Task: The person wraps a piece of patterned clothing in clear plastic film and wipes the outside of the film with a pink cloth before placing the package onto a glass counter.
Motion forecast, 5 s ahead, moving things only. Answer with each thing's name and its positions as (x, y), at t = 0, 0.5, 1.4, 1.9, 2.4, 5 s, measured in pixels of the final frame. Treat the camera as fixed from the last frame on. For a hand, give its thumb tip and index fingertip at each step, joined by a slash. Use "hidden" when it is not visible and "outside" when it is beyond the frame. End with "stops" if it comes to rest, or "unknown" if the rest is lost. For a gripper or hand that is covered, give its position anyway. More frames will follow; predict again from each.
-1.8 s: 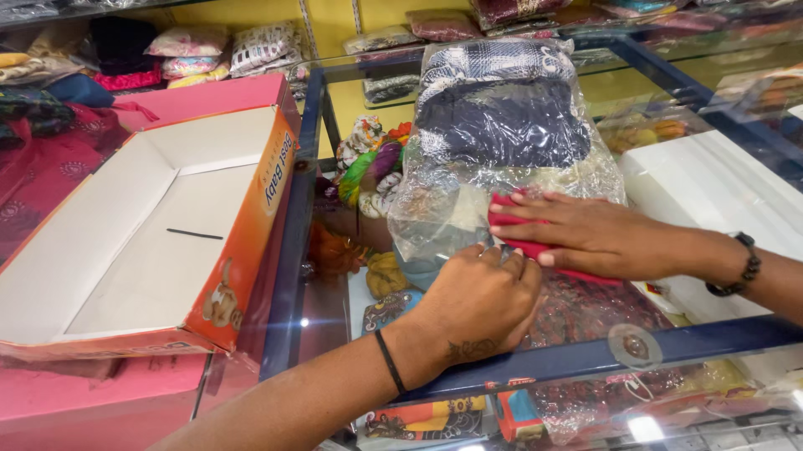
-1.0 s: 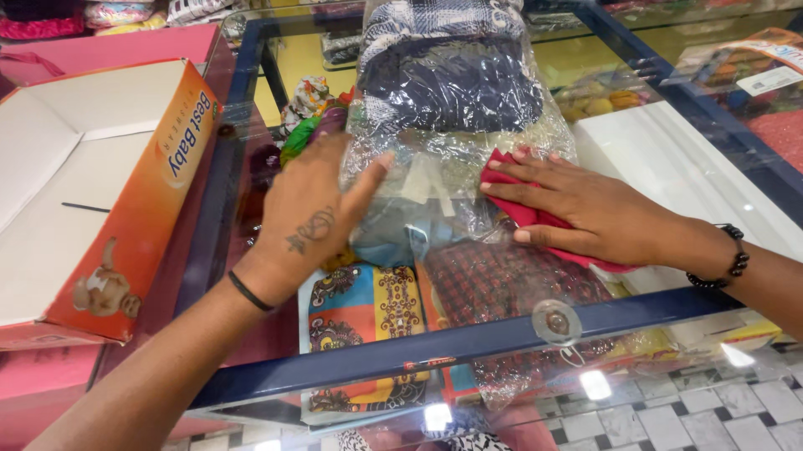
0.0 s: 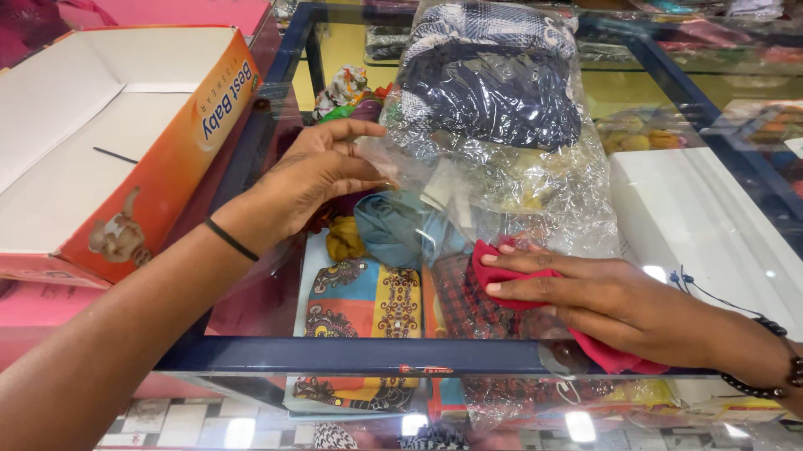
blue patterned garment in clear plastic bag: (492, 115) (487, 116) (486, 139) (486, 139) (479, 154) hidden
pink cloth: (540, 291) (544, 287) (640, 157) (594, 116) (585, 120) hidden
left hand: (376, 166)/(385, 133) (349, 162)/(363, 144) (291, 77)/(319, 78) (376, 134)/(366, 56) (370, 135)/(410, 107) unknown
right hand: (546, 318)/(492, 293) (557, 305)/(501, 282) (615, 190)/(612, 145) (579, 160)/(581, 113) (594, 161)/(590, 142) unknown

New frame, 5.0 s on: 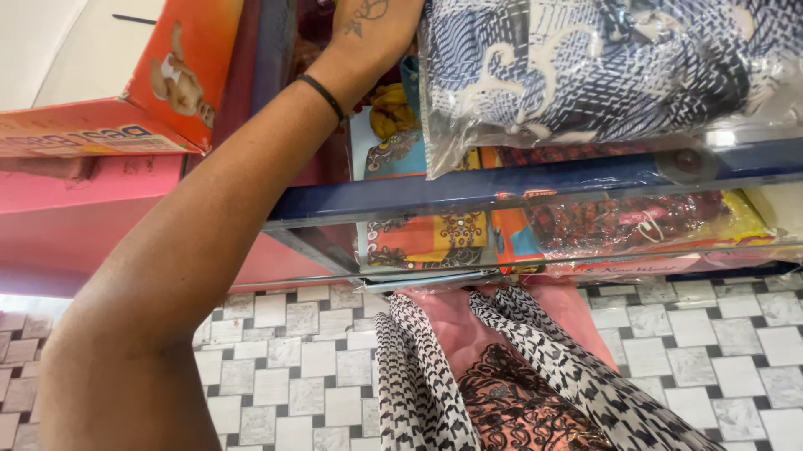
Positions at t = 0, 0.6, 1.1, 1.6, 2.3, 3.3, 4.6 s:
blue patterned garment in clear plastic bag: hidden (616, 55) (615, 6) outside outside outside outside

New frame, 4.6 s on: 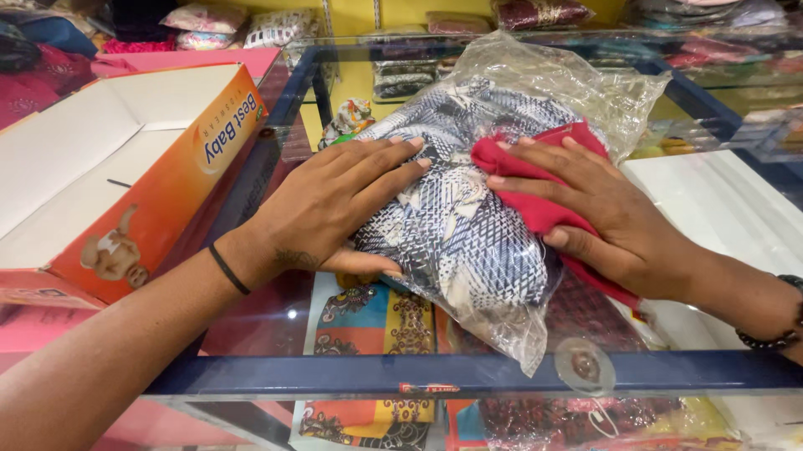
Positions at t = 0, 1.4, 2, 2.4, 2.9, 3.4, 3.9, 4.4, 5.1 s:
blue patterned garment in clear plastic bag: (483, 175) (477, 179) (477, 179) (477, 179) (477, 179) (477, 179) (477, 179) (477, 179) (459, 165)
pink cloth: (552, 200) (556, 189) (553, 191) (557, 197) (558, 182) (558, 181) (569, 184) (551, 200) (540, 176)
scrap of clear tape: hidden hidden (451, 222) (339, 106) hidden hidden hidden (253, 179) (253, 179)
left hand: (401, 273)/(419, 164) (470, 283)/(467, 257) (445, 222)/(424, 210) (295, 85)/(282, 93) (262, 168)/(264, 162) (279, 160)/(265, 153) (297, 110)/(266, 13) (510, 363)/(567, 344) (461, 325)/(515, 330)
right hand: (542, 249)/(489, 190) (552, 223)/(506, 170) (551, 223)/(508, 171) (559, 230)/(514, 174) (551, 216)/(523, 158) (560, 224)/(523, 160) (560, 225)/(526, 161) (545, 238)/(494, 183) (525, 224)/(477, 170)

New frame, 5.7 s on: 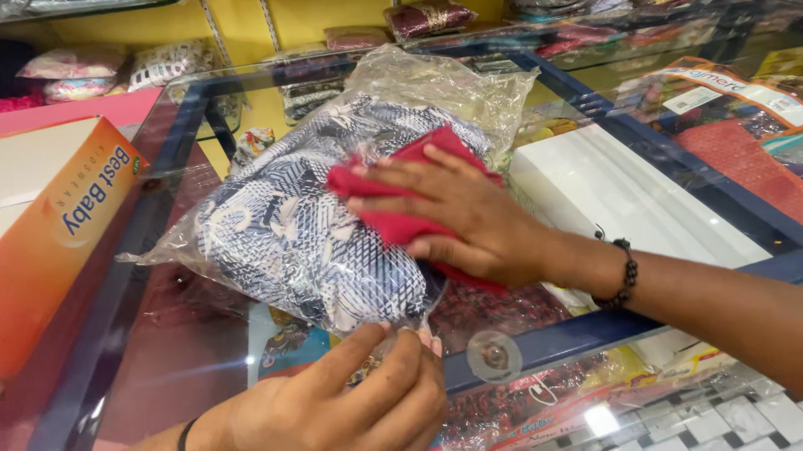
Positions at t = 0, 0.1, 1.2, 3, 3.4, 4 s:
blue patterned garment in clear plastic bag: (345, 194) (342, 194) (350, 196) (357, 214) (359, 211) (364, 207)
pink cloth: (408, 207) (435, 166) (406, 216) (429, 206) (460, 155) (414, 159)
left hand: (408, 391)/(415, 349) (403, 388)/(416, 348) (413, 392)/(446, 362) (402, 420)/(397, 409) unknown
right hand: (413, 265)/(357, 219) (420, 207)/(380, 162) (410, 247)/(366, 194) (425, 246)/(384, 199) (443, 166)/(419, 137) (388, 167)/(354, 147)

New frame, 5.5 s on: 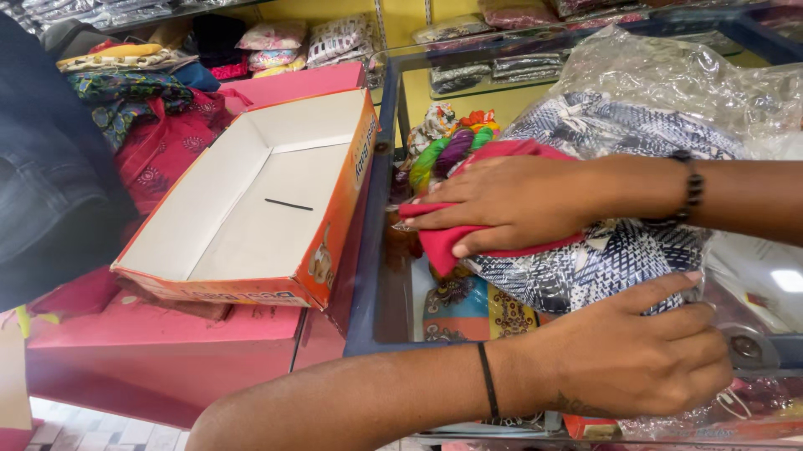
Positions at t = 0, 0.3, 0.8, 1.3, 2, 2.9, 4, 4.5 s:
blue patterned garment in clear plastic bag: (602, 175) (599, 168) (596, 202) (595, 187) (598, 191) (597, 155) (575, 181) (648, 163)
pink cloth: (489, 207) (529, 193) (476, 189) (564, 137) (585, 150) (527, 223) (712, 133) (755, 162)
left hand: (695, 382)/(699, 372) (692, 387)/(691, 380) (705, 362)/(737, 344) (689, 372)/(701, 357) (679, 366)/(689, 352) (634, 361)/(655, 346) (585, 341)/(607, 309) (691, 179)/(615, 136)
right hand: (462, 254)/(409, 217) (505, 238)/(454, 196) (439, 233)/(415, 198) (508, 168)/(492, 138) (546, 192)/(513, 158) (520, 268)/(463, 231) (686, 148)/(652, 112) (700, 233)/(683, 161)

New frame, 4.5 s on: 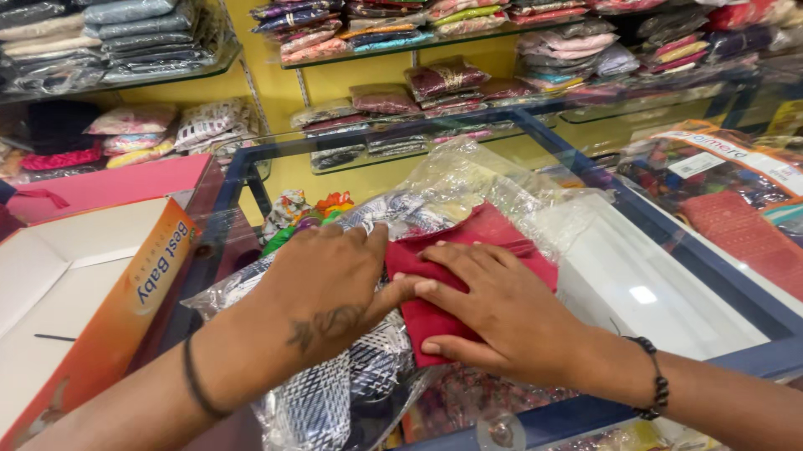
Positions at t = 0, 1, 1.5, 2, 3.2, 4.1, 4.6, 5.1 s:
blue patterned garment in clear plastic bag: (389, 282) (364, 300) (364, 298) (360, 304) (357, 308) (359, 317) (360, 320) (354, 322)
pink cloth: (464, 276) (515, 249) (515, 256) (501, 262) (423, 213) (467, 206) (481, 208) (525, 247)
left hand: (416, 297)/(371, 254) (462, 299)/(428, 223) (458, 301)/(426, 230) (459, 305)/(419, 219) (460, 299)/(419, 206) (459, 302)/(419, 205) (460, 305)/(424, 210) (464, 312)/(427, 220)
right hand: (433, 343)/(417, 277) (475, 245)/(475, 240) (472, 249)/(472, 234) (463, 252)/(463, 239) (407, 219)/(398, 217) (425, 233)/(415, 204) (444, 229)/(433, 211) (491, 264)/(477, 238)

